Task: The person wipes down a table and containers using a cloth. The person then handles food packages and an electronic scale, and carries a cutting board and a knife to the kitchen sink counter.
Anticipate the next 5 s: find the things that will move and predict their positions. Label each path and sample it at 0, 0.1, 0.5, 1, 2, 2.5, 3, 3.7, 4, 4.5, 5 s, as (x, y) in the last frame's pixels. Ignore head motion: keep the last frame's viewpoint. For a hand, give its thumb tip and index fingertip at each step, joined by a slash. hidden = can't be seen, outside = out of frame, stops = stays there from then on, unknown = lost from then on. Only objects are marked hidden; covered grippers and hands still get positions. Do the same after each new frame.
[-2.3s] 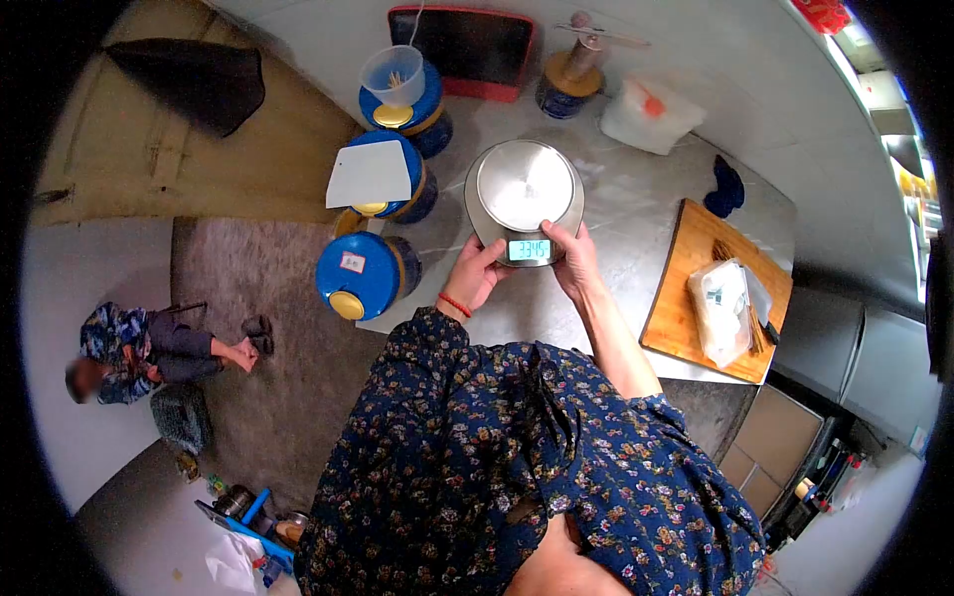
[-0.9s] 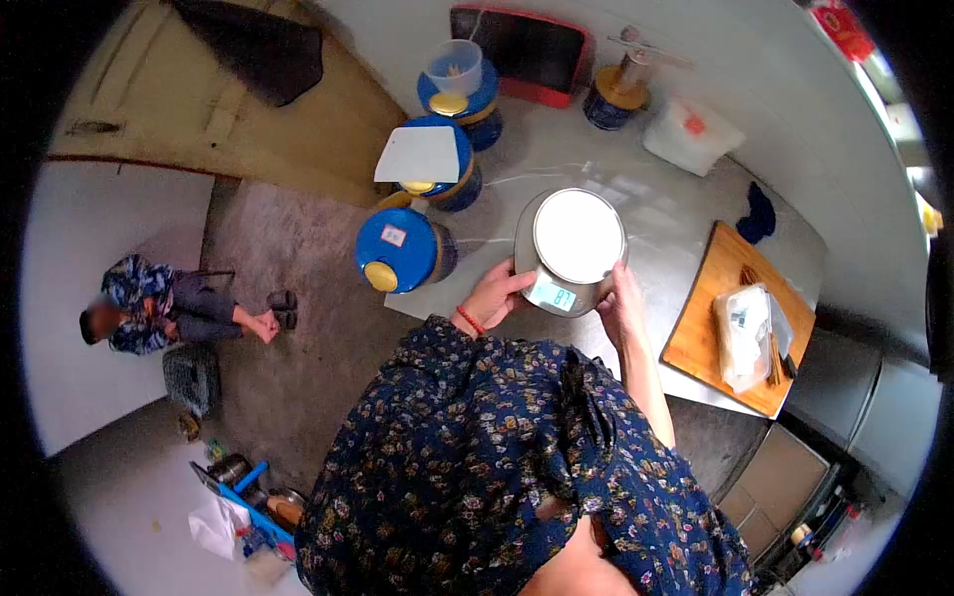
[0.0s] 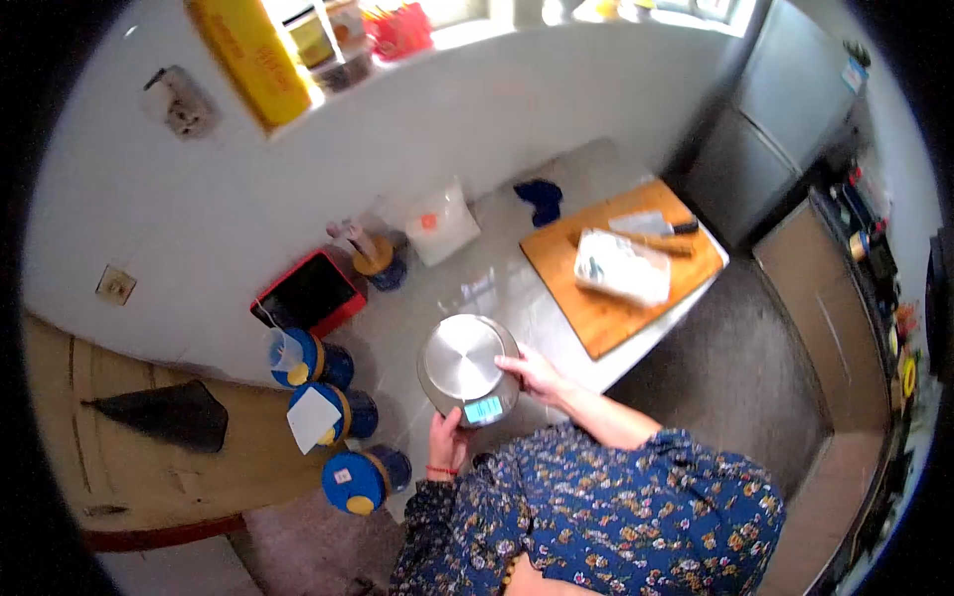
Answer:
silver digital kitchen scale: (468, 367) (465, 367) (435, 379) (438, 381) (437, 390) (453, 389) stops
clear plastic container with white packages: (622, 268) (622, 268) (622, 268) (622, 268) (656, 292) (624, 315) (609, 332) (572, 341) (472, 370) (468, 384) (461, 403)
bamboo stick brush: (644, 240) (644, 240) (644, 240) (644, 240) (644, 240) (644, 240) (627, 249) (597, 262) (516, 272) (487, 319) (487, 319)
dark blue cloth: (540, 200) (540, 200) (540, 200) (540, 200) (540, 200) (540, 200) (540, 200) (540, 200) (540, 200) (532, 219) (583, 180)
left hand: (458, 408)/(457, 394) (448, 408)/(451, 395) (425, 421)/(429, 410) (431, 425)/(435, 414) (438, 423)/(441, 428) (505, 375)/(497, 383) (567, 335)/(555, 343) (549, 374)/(543, 375) (492, 408)/(486, 411) (499, 402)/(495, 418) (567, 345)/(534, 357)
right hand: (498, 360)/(492, 349) (497, 362)/(495, 352) (603, 347)/(601, 336) (679, 293)/(680, 291) (694, 321)/(691, 323) (661, 309)/(660, 312) (676, 273)/(673, 248) (663, 251)/(652, 233) (589, 228)/(571, 216) (541, 217)/(531, 208) (601, 171)/(590, 164)

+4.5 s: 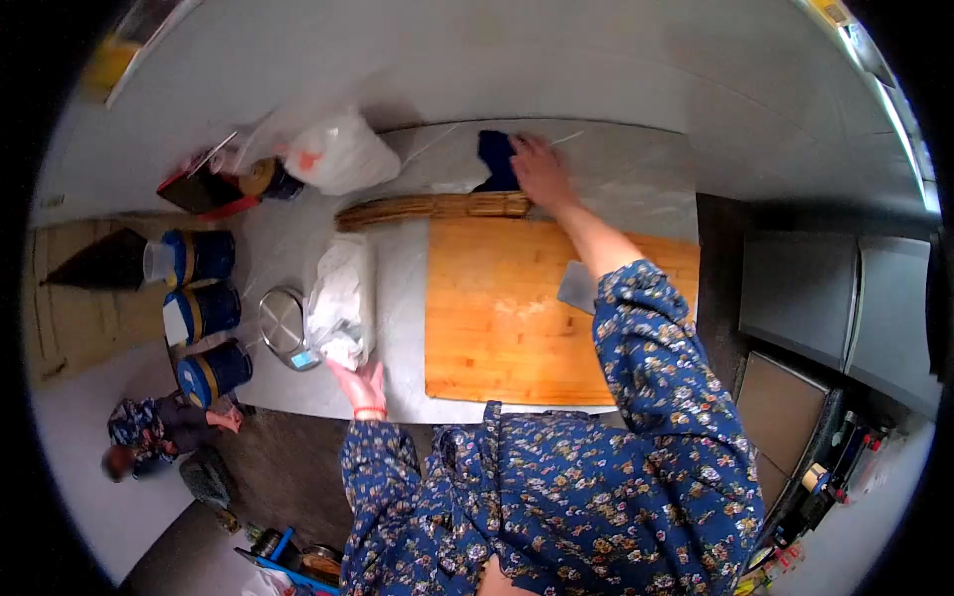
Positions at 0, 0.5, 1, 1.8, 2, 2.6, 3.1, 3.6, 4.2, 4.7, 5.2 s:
clear plastic container with white packages: (341, 298) (374, 250) stops
bamboo stick brush: (432, 207) (432, 207) (463, 193) (470, 213) (441, 242) (415, 332) (424, 429) (429, 440) (414, 402) (384, 463) (347, 521)
dark blue cloth: (498, 159) (613, 146) (626, 170) (651, 217) stops
left hand: (326, 358)/(337, 354) (435, 333)/(399, 321) (465, 205)/(461, 170) (492, 320)/(539, 304) (386, 493)/(315, 514) (342, 509)/(332, 480) (358, 571)/(355, 556) (377, 574)/(376, 564) (455, 579)/(459, 573) (463, 584)/(469, 581) outside
right hand: (517, 160)/(513, 141) (650, 150)/(643, 130) (624, 185)/(658, 167) (583, 342)/(591, 303) (497, 454)/(495, 425) (479, 510)/(471, 475) (427, 578)/(437, 563) (422, 565)/(440, 559) (427, 535)/(427, 525) (405, 559)/(396, 547) (358, 587)/(351, 580)

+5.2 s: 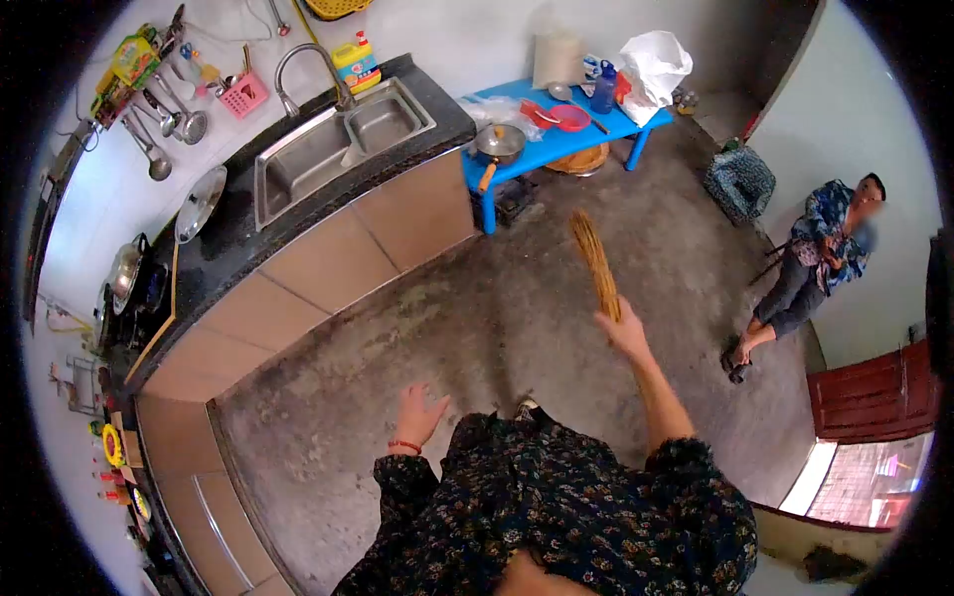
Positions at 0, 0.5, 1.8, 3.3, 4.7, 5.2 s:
bamboo stick brush: (598, 268) (506, 69) hidden hidden hidden hidden
cleaver with black handle: outside outside outside outside outside (609, 549)
wooden cutting board: outside outside outside outside outside (481, 483)
left hand: (448, 399)/(425, 381) (418, 300)/(404, 286) (556, 471)/(580, 478) outside/(633, 590) (554, 562)/(535, 541) (347, 458)/(349, 457)
right hand: (598, 315)/(610, 303) (542, 101)/(565, 85) (409, 463)/(408, 460) outside outside outside

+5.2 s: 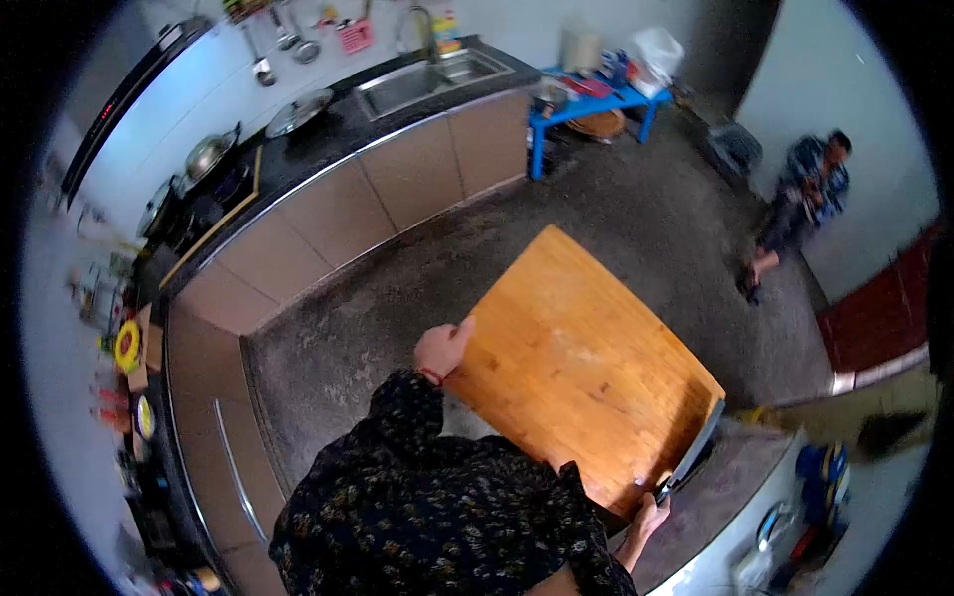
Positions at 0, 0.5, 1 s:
cleaver with black handle: (692, 450) (638, 247) (584, 185)
wooden cutting board: (581, 370) (510, 208) (431, 123)
left hand: (471, 322)/(459, 339) (381, 322)/(384, 349) (359, 253)/(358, 280)
right hand: (646, 496)/(654, 488) (646, 310)/(651, 311) (595, 234)/(601, 235)

